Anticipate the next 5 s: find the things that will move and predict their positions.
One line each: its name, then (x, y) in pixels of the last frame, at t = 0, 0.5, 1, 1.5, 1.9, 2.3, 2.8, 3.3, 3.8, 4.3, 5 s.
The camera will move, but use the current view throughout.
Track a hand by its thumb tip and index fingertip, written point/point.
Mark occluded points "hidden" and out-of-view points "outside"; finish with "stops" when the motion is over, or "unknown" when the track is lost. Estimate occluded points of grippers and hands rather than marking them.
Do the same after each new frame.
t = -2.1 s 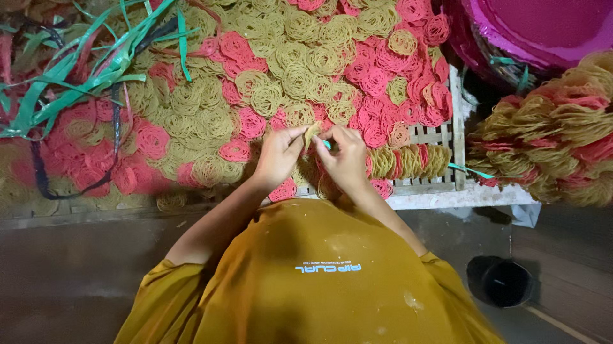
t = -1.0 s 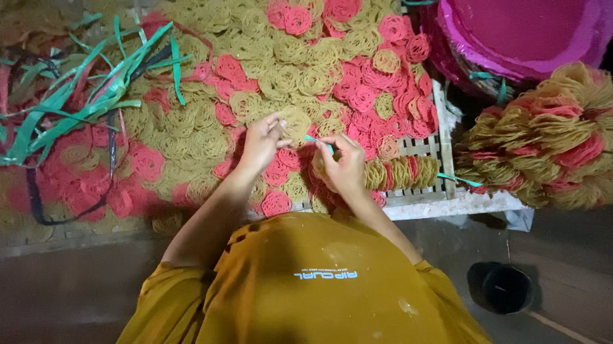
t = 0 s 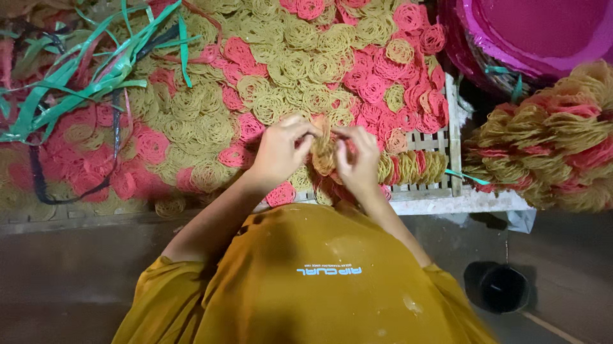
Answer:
yellow noodle cracker: hidden (315, 101) (318, 106) (315, 117) (318, 117) (318, 118) (319, 122) (313, 123) (313, 135) (308, 138) (312, 133)
left hand: (312, 138)/(319, 134) (320, 102)/(318, 86) (315, 101)/(316, 93) (311, 122)/(309, 109) (314, 126)/(311, 114) (314, 128)/(311, 117) (314, 132)/(311, 121) (305, 132)/(301, 111) (316, 145)/(317, 138) (304, 142)/(311, 136) (306, 143)/(309, 118)
right hand: (340, 141)/(336, 133) (338, 140)/(333, 137) (336, 130)/(336, 129) (328, 129)/(330, 129) (330, 129)/(331, 129) (324, 131)/(327, 128) (326, 130)/(331, 130) (324, 132)/(326, 132) (321, 140)/(319, 142) stops

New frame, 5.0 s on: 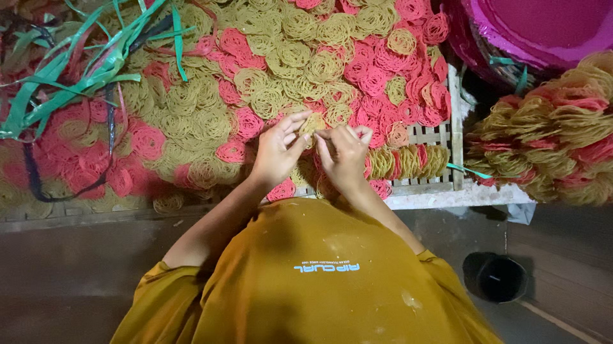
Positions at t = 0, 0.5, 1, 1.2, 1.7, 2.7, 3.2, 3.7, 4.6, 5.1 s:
yellow noodle cracker: (251, 82) (251, 82) (251, 82) (251, 82) (275, 91) (313, 126) hidden hidden hidden hidden
yellow noodle cracker: hidden hidden hidden hidden hidden (267, 95) (267, 95) (264, 100) (302, 119) (302, 120)
left hand: (305, 138)/(308, 112) (305, 134)/(310, 127) (324, 140)/(322, 133) (301, 106)/(302, 97) (264, 98)/(271, 85) (302, 128)/(308, 122) (318, 131)/(320, 126) (265, 112)/(273, 88) (292, 122)/(299, 112) (292, 123)/(300, 113)
right hand: (317, 136)/(321, 135) (311, 139)/(320, 136) (328, 142)/(325, 133) (332, 136)/(329, 134) (314, 130)/(314, 124) (314, 132)/(322, 124) (325, 141)/(324, 132) (330, 133)/(325, 128) (318, 129)/(322, 129) (321, 127)/(323, 127)

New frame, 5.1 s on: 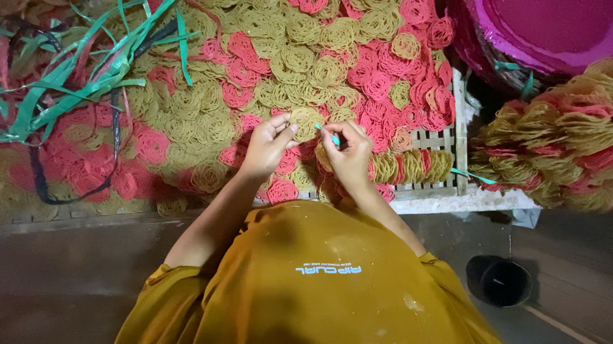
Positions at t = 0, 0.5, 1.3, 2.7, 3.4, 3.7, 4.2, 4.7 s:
yellow noodle cracker: (306, 124) (307, 126) (314, 139) hidden hidden hidden hidden hidden
pink noodle cracker: hidden hidden hidden hidden (297, 113) (297, 122) (303, 128) (307, 128)
left hand: (295, 126)/(303, 117) (301, 132)/(306, 122) (314, 128)/(317, 121) (295, 139)/(306, 130) (298, 116)/(302, 106) (293, 123)/(301, 109) (300, 130)/(305, 115) (302, 131)/(313, 118)
right hand: (324, 131)/(327, 131) (320, 132)/(325, 132) (326, 141)/(326, 135) (340, 135)/(339, 132) (334, 137)/(333, 136) (316, 133)/(321, 131) stops

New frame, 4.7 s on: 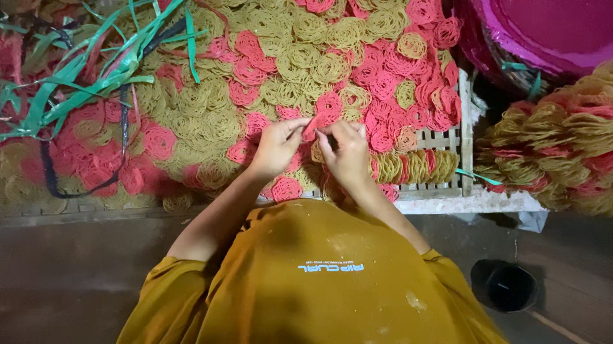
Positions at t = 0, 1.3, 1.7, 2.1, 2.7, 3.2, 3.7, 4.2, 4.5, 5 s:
green raffia string of yellow and pink crackers: (391, 167) (391, 168) (389, 168) (379, 169) (389, 168) (387, 168) (378, 167) (378, 168) (358, 166) (414, 141)
pink noodle cracker: (329, 106) (317, 111) (322, 110) (312, 117) (318, 118) (320, 123) (312, 144) hidden hidden hidden
left hand: (307, 130)/(318, 117) (308, 107)/(312, 98) (311, 114)/(317, 94) (301, 122)/(310, 107) (309, 124)/(315, 108) (303, 133)/(317, 115) (307, 131)/(305, 124) (312, 151)/(320, 136) (307, 141)/(311, 139) (444, 98)/(451, 93)
right hand: (319, 135)/(325, 134) (330, 125)/(333, 126) (328, 127)/(334, 129) (317, 131)/(320, 131) (320, 131)/(327, 134) (319, 129)/(325, 131) (317, 144)/(320, 132) (320, 147)/(324, 143) (436, 156)/(440, 134) (439, 160)/(436, 167)

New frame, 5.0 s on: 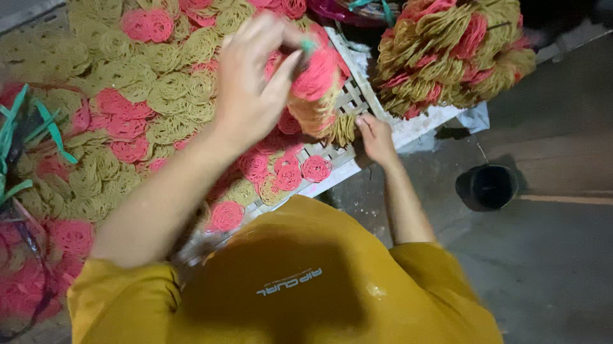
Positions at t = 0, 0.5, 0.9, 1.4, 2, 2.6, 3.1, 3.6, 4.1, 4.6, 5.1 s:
green raffia string of yellow and pink crackers: (314, 110) (341, 84) (298, 131) (301, 129) (304, 129) (302, 135) (294, 134) (256, 131) (236, 130) (234, 131) (232, 133)
left hand: (292, 63)/(292, 57) outside (163, 108)/(155, 107) (164, 159)/(161, 156) (180, 154)/(180, 152) (177, 153)/(173, 151) (147, 156)/(144, 151) (100, 170)/(97, 164) (74, 172)/(72, 168) (74, 173)/(73, 168) (70, 174)/(71, 169)
right hand: (356, 113)/(358, 120) (357, 91)/(346, 83) (380, 99)/(377, 100) (381, 89)/(388, 93) (394, 78)/(396, 89) (388, 98)/(388, 97) (391, 88)/(395, 79) (350, 57)/(345, 54) (329, 59)/(324, 59) (331, 59)/(322, 61) (329, 56)/(318, 54)

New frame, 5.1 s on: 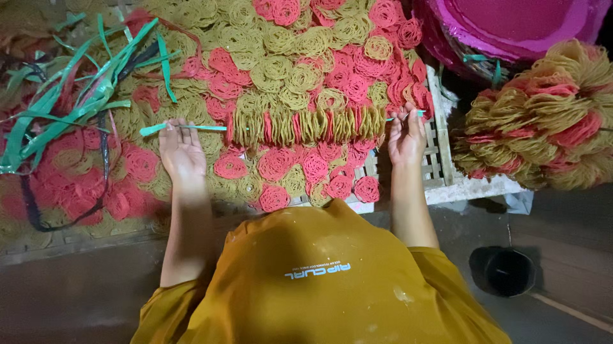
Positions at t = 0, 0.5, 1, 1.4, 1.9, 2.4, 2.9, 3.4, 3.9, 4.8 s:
green raffia string of yellow and pink crackers: (306, 127) (308, 127) (308, 137) (311, 128) (308, 85) (311, 123) (316, 123) (311, 132) (302, 135) (304, 131)
left hand: (158, 108)/(159, 104) (203, 79)/(199, 81) (326, 83)/(328, 82) (273, 39)/(276, 33) (150, 68)/(148, 64) (328, 60)/(331, 66) (338, 79)/(346, 75) (318, 108)/(330, 102) (317, 103)/(325, 97) (275, 90)/(287, 86)
right hand: (422, 93)/(412, 87) (387, 92)/(385, 84) (336, 73)/(337, 71) (357, 73)/(357, 76) outside (350, 49)/(350, 49) (355, 82)/(357, 63) (334, 90)/(329, 70) (316, 118)/(317, 109) (339, 126)/(331, 127)

